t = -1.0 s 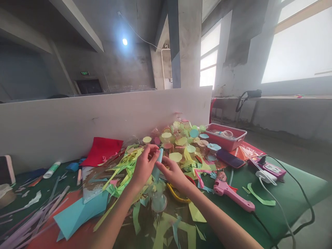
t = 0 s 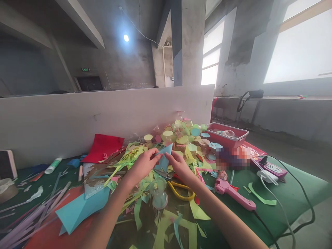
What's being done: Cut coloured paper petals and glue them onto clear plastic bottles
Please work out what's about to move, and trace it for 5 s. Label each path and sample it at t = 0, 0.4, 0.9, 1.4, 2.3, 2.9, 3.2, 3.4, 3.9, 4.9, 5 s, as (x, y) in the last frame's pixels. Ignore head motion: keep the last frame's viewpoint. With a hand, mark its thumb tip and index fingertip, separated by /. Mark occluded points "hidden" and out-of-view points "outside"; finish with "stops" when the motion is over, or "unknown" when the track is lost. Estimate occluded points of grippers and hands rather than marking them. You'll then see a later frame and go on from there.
small folded light blue paper: (164, 158) (165, 157) (165, 156) (165, 156) (164, 158) (163, 159) (161, 166) (160, 169) (156, 162) (133, 153) (131, 152)
left hand: (163, 154)/(159, 161) (163, 154)/(160, 161) (161, 153)/(159, 161) (160, 152)/(159, 162) (161, 154)/(157, 163) (161, 155)/(159, 158) (166, 156)/(164, 154) (165, 157)/(164, 159) (156, 146)/(156, 152) unknown
right hand: (165, 153)/(161, 157) (165, 153)/(163, 157) (165, 153)/(163, 156) (165, 153)/(163, 157) (164, 155)/(162, 157) (166, 153)/(167, 163) (162, 158)/(164, 168) (160, 161)/(162, 170) (159, 159)/(164, 171) (163, 154)/(163, 167) (164, 155)/(161, 160)

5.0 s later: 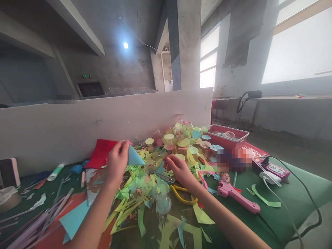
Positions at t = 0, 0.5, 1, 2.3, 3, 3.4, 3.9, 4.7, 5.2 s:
small folded light blue paper: (134, 157) (158, 169) (163, 158) (165, 158) (165, 155) (168, 158) (170, 160) (169, 153) (167, 153)
left hand: (128, 142)/(131, 147) (156, 150)/(157, 154) (162, 154)/(163, 157) (164, 155)/(166, 155) (167, 157)/(168, 158) (169, 159)/(173, 158) (171, 161)/(168, 172) (167, 157)/(166, 167) (166, 155)/(165, 165)
right hand: (166, 159)/(164, 164) (165, 169)/(157, 167) (167, 161)/(165, 164) (168, 158)/(171, 166) (168, 157)/(169, 164) (170, 155)/(170, 159) (173, 153)/(174, 157) (170, 156)/(170, 160) (170, 156)/(172, 161)

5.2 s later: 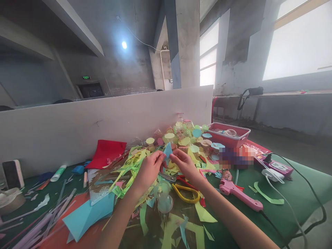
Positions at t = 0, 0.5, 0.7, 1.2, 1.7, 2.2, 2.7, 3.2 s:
small folded light blue paper: (168, 151) (167, 151) (169, 152) (169, 152) (168, 152) (168, 153) (169, 160) (168, 159)
left hand: (166, 154)/(166, 163) (165, 154)/(164, 164) (166, 155)/(165, 164) (167, 155)/(166, 163) (169, 159)/(167, 163) (170, 159)/(168, 162) (170, 165)/(166, 169) (165, 163)/(160, 170)

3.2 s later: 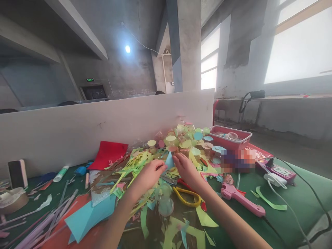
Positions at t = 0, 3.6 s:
small folded light blue paper: (170, 161) (150, 145)
yellow-handled scissors: (179, 192) (172, 169)
left hand: (167, 165)/(161, 172) (155, 151)/(154, 154)
right hand: (174, 158)/(174, 165) (165, 174)/(171, 173)

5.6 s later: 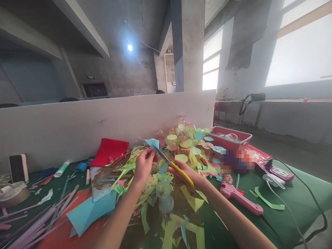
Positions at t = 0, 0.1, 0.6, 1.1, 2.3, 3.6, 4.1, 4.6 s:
small folded light blue paper: (153, 145) (154, 145) (160, 150) (159, 150) (160, 154) (156, 158) (155, 161) (154, 163)
yellow-handled scissors: (175, 167) (175, 167) (175, 168) hidden (174, 168) hidden (177, 168) (174, 182)
left hand: (157, 150)/(156, 153) (159, 151)/(157, 154) (162, 155)/(160, 159) (161, 154)/(161, 158) (158, 151)/(156, 154) (155, 157)/(151, 157) (162, 183)/(167, 179) (156, 167)/(155, 168)

